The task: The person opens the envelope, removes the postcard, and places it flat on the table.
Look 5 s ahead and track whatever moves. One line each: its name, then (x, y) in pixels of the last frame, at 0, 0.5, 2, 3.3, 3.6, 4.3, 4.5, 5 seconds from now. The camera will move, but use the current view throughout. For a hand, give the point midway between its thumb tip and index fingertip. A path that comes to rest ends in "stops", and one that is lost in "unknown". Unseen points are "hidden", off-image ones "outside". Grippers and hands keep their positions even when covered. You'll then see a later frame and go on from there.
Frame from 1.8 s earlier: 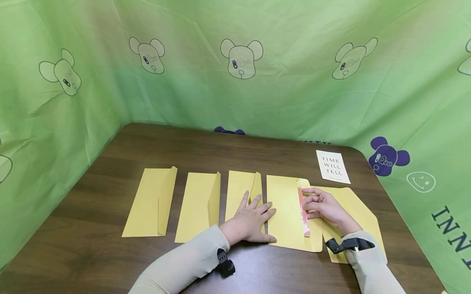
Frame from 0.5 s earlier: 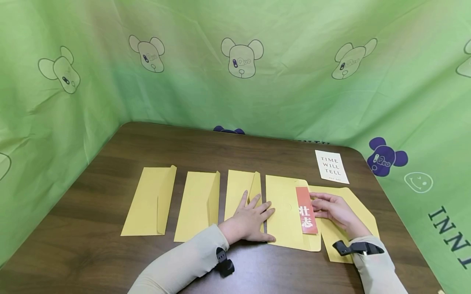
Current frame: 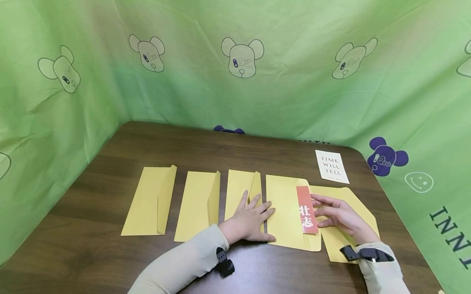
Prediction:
red postcard with white Chinese characters: (307, 210) (307, 211) (310, 208) (315, 209) (318, 210) (322, 210) stops
right hand: (326, 203) (325, 212) (329, 211) (347, 215) (350, 215) (356, 216) stops

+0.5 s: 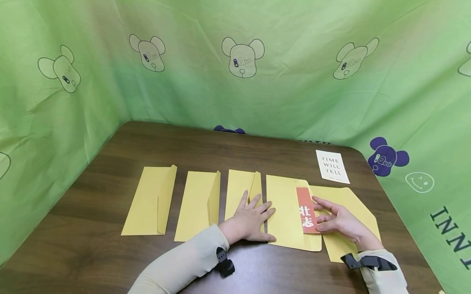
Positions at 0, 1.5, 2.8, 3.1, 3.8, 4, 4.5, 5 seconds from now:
red postcard with white Chinese characters: (308, 211) (310, 208) (316, 209) (318, 210) (322, 210) (323, 210) (324, 209) (318, 201)
right hand: (325, 212) (329, 211) (347, 215) (350, 216) (357, 217) (357, 217) (357, 215) (352, 209)

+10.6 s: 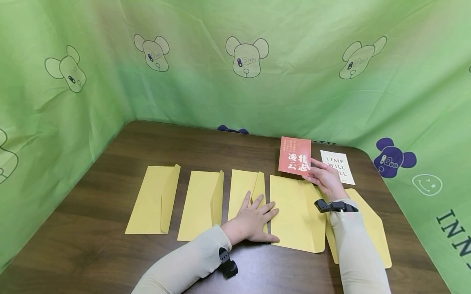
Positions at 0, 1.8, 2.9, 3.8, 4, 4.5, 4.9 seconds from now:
right hand: (322, 164) (319, 168) (327, 166) (320, 163) (315, 165) (299, 175) (287, 187)

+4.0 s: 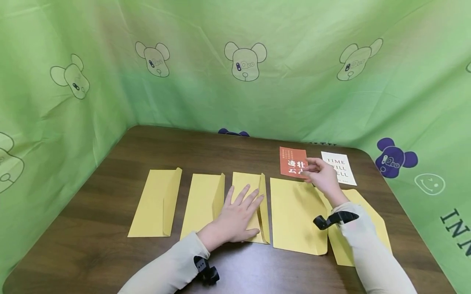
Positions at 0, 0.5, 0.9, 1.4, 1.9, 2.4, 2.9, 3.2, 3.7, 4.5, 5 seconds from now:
left hand: (274, 213) (261, 212) (258, 215) (256, 218) unknown
right hand: (316, 166) (300, 176) (288, 188) (274, 201) (266, 215) (271, 219) (278, 221) (282, 221) (286, 223) (285, 223) (283, 219)

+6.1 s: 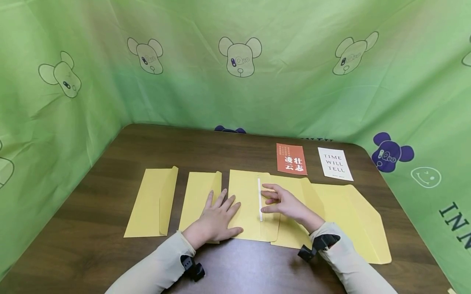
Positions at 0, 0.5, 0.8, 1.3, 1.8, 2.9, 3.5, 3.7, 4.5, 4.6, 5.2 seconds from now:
right hand: (274, 197) (279, 191) (280, 190) (280, 193) (277, 199) (273, 206) (274, 205) (276, 205) (281, 206) stops

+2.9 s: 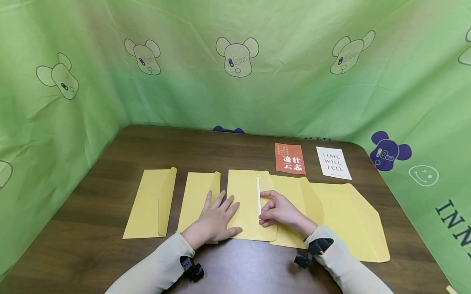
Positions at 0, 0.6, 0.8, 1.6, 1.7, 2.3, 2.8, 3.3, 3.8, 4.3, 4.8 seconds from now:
white postcard with a green stripe: (259, 198) (260, 198) (261, 199) (263, 199) (263, 199) (265, 200) (267, 201) (269, 203) (271, 204) (275, 204) (278, 205)
right hand: (272, 205) (273, 205) (274, 205) (280, 205) (280, 205) (283, 206) (288, 207) (293, 208) (299, 208) (303, 207) (310, 207)

